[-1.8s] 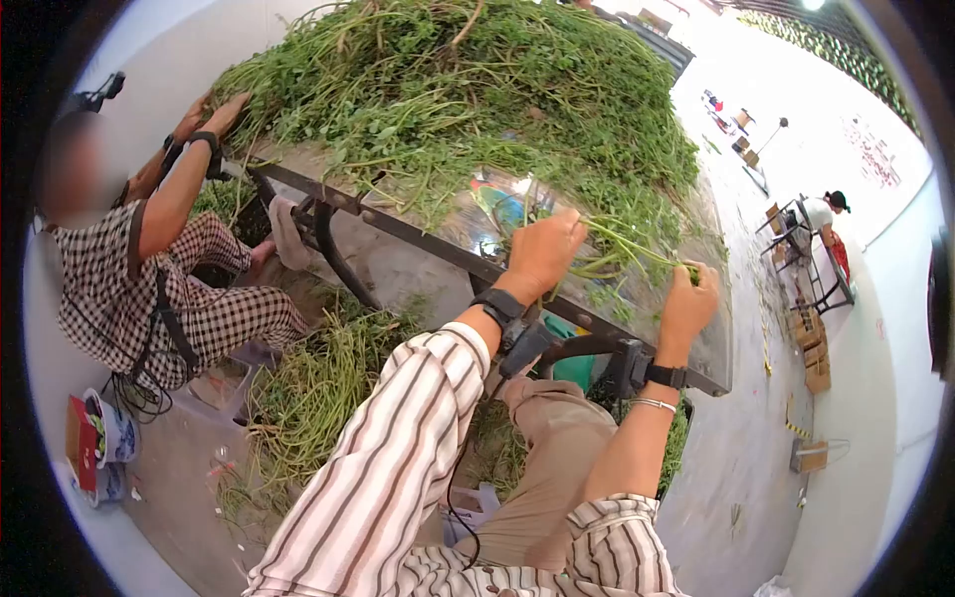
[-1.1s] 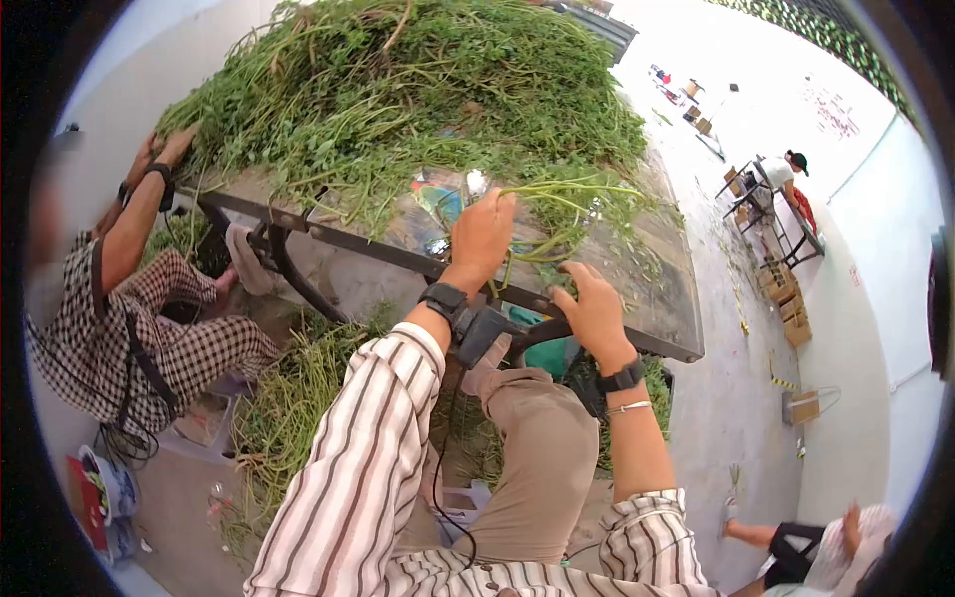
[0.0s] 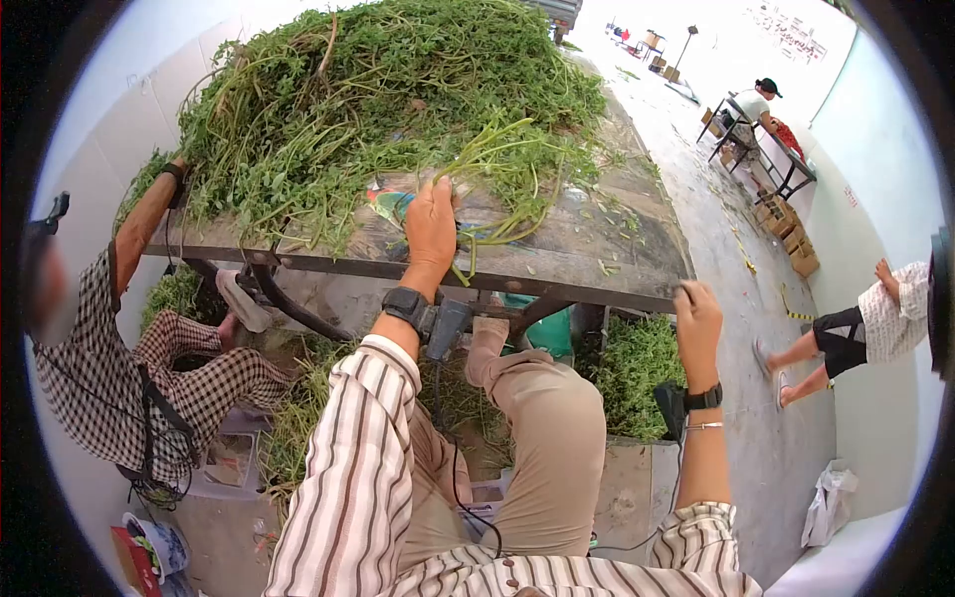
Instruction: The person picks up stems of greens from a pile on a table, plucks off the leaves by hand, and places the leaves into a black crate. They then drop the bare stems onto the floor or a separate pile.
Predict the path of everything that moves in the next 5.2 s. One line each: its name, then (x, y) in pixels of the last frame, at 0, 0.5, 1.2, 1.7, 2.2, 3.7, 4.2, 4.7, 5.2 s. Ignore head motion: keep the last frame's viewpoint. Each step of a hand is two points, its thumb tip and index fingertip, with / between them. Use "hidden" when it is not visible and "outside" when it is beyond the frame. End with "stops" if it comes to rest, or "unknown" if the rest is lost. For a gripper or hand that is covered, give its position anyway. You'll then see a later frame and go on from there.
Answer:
bunch of green stems: (480, 164) (475, 167) (480, 168) (483, 171) (480, 168) (496, 187) (496, 186) (497, 192) (506, 184)
right hand: (681, 294)/(680, 287) (499, 184)/(494, 161) (495, 185)/(504, 188) (498, 195)/(490, 182) (503, 175)/(506, 189) (537, 208)/(524, 204) (520, 182)/(515, 169) (521, 168)/(521, 165) (603, 182)/(600, 185)

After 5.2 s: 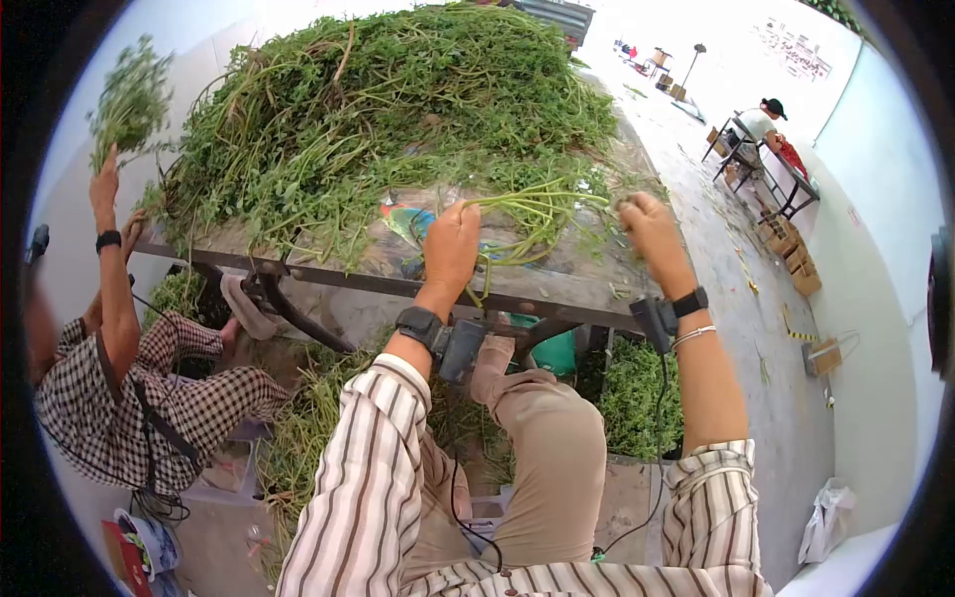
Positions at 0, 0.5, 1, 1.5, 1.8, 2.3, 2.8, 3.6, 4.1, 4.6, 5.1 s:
bunch of green stems: (525, 206) (520, 203) (516, 198) (514, 198) (531, 211) (527, 212) (538, 226) (507, 188) (520, 197) (538, 220) (529, 212)
handful of plucked leaves: (618, 218) (582, 236) (612, 218) (585, 208) (606, 212) (726, 320) hidden hidden hidden hidden hidden
left hand: (474, 206)/(473, 216) (473, 206)/(466, 204) (467, 203)/(469, 219) (467, 203)/(469, 221) (484, 208)/(478, 224) (492, 213)/(480, 211) (513, 240)/(499, 216) (487, 212)/(480, 215) (484, 217)/(471, 201) (502, 237)/(492, 210) (508, 234)/(484, 207)
right hand: (622, 207)/(618, 210) (584, 234)/(584, 226) (616, 201)/(612, 201) (576, 203)/(574, 193) (609, 201)/(606, 195) (746, 306)/(740, 305) (719, 374)/(727, 365) (568, 257)/(556, 233) (560, 261)/(552, 240) (551, 259)/(539, 240) (553, 254)/(542, 232)

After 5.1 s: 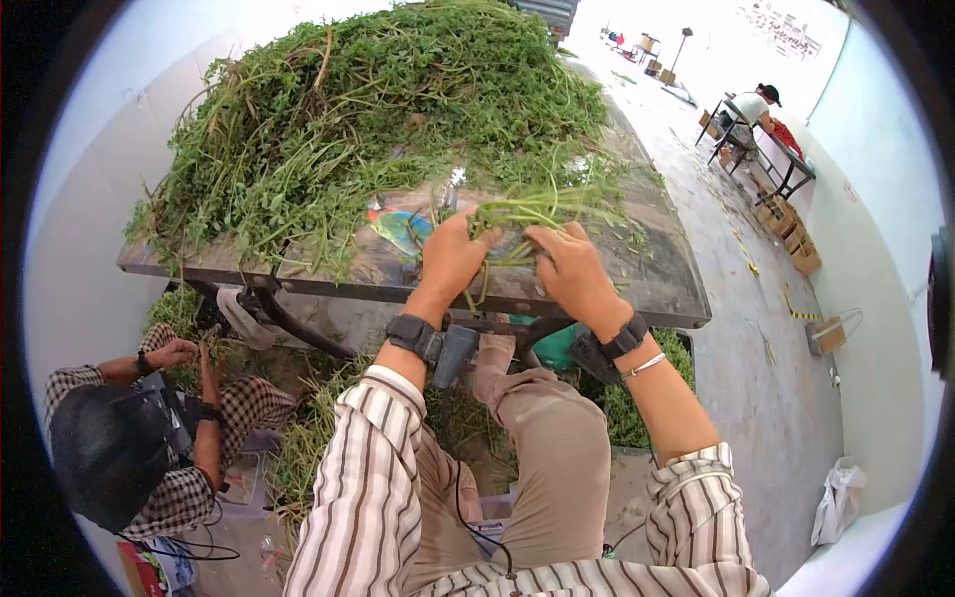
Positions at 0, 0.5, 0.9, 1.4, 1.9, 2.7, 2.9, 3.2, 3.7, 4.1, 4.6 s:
bunch of green stems: (519, 210) (504, 191) (510, 200) (514, 205) (519, 215) (502, 183) (483, 180) (491, 183) (501, 187) (492, 188) (498, 192)
left hand: (498, 234)/(473, 207) (483, 211)/(481, 214) (483, 217)/(482, 219) (489, 221)/(488, 220) (496, 227)/(485, 221) (471, 208)/(476, 223) (456, 200)/(465, 221) (464, 201)/(466, 235) (465, 207)/(471, 230) (466, 205)/(470, 233) (470, 215)/(472, 228)
right hand: (546, 254)/(533, 232) (548, 258)/(536, 238) (548, 211)/(550, 189) (543, 210)/(542, 202) (551, 218)/(553, 220) (732, 326)/(730, 317) (686, 280)/(676, 274) (575, 222)/(564, 218) (575, 214)/(572, 200) (537, 191)/(533, 179) (563, 176)/(561, 167)

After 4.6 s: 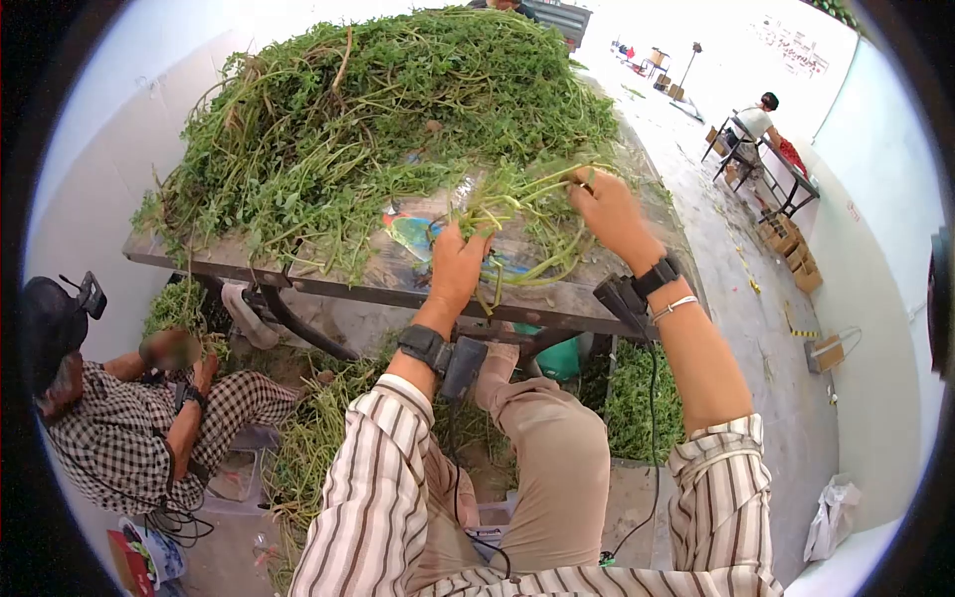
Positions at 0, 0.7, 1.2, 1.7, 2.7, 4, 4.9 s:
bunch of green stems: (515, 201) (522, 207) (522, 198) (528, 199) (515, 221) (507, 227) (504, 232)
plucked leafy sprig: hidden (600, 187) (719, 312) hidden hidden hidden hidden
left hand: (486, 223)/(487, 236) (493, 224)/(490, 237) (487, 222)/(486, 240) (490, 217)/(487, 243) (498, 231)/(500, 232) stops
right hand: (579, 189)/(577, 180) (595, 201)/(581, 194) (750, 293)/(740, 279) (724, 320)/(718, 310) (561, 223)/(552, 231) (527, 234)/(515, 214) (531, 197)/(530, 184)

